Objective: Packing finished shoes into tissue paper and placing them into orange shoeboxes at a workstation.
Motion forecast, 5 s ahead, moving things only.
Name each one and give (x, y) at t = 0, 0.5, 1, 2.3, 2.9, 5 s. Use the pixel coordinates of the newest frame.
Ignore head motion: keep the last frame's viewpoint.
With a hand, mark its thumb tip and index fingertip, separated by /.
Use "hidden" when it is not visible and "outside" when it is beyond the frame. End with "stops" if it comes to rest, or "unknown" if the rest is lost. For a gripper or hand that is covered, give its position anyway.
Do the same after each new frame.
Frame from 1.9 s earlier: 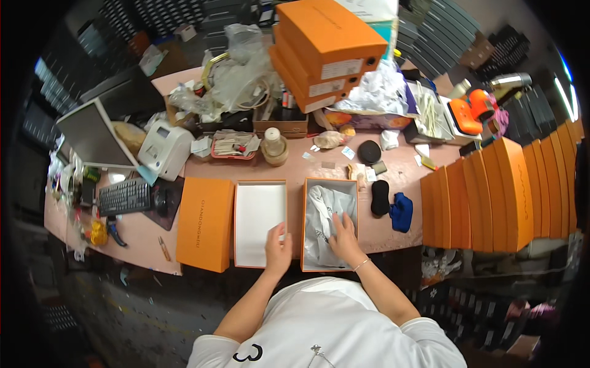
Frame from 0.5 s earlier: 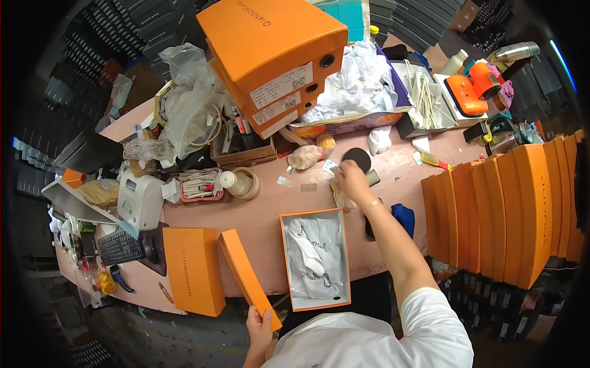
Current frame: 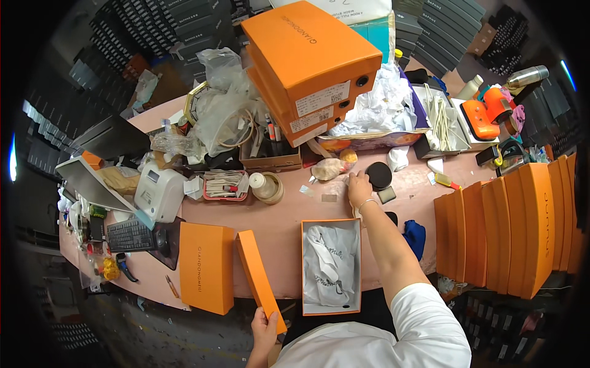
orange shoebox base: (331, 267) (331, 267) (331, 267) (333, 298) (346, 300) hidden
orange shoebox lid: (261, 281) (256, 282) (343, 266) (331, 278) (339, 279) hidden
left hand: (275, 312)/(273, 310) (267, 314)/(265, 311) (309, 297)/(311, 286) (294, 290)/(317, 284) (308, 300)/(325, 289) (393, 239)/(380, 208)
right hand: (353, 184)/(352, 177) (346, 186)/(351, 181) (364, 266)/(361, 256) (381, 272)/(357, 270) (390, 270)/(363, 269) unknown

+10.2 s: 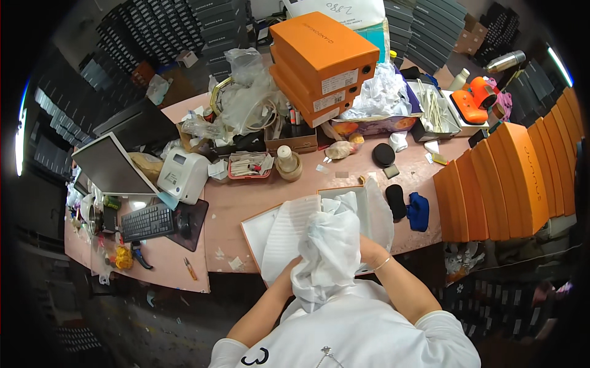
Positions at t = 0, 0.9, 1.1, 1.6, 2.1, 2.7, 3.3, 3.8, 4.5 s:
white shoe dust bag: (327, 247) (271, 241) (279, 246) (289, 230) (302, 276) (318, 235) (258, 231) stops
black strappy sandal: hidden hidden hidden hidden (328, 267) (387, 233) (337, 252) (300, 233) (320, 224)
left hand: (306, 255)/(318, 256) (280, 260)/(294, 249) (285, 260)/(299, 251) (294, 246)/(298, 233) (286, 258)/(288, 256) (253, 218)/(267, 209) (301, 219)/(327, 227) (281, 224)/(312, 225) (293, 213)/(317, 208)
right hand: (331, 249)/(322, 232) (322, 255)/(333, 256) (330, 259)/(342, 261) (337, 292)/(342, 287) (325, 278)/(317, 258) (375, 238)/(369, 226) (365, 239)/(359, 221) (302, 265)/(289, 243) (347, 235)/(331, 212)

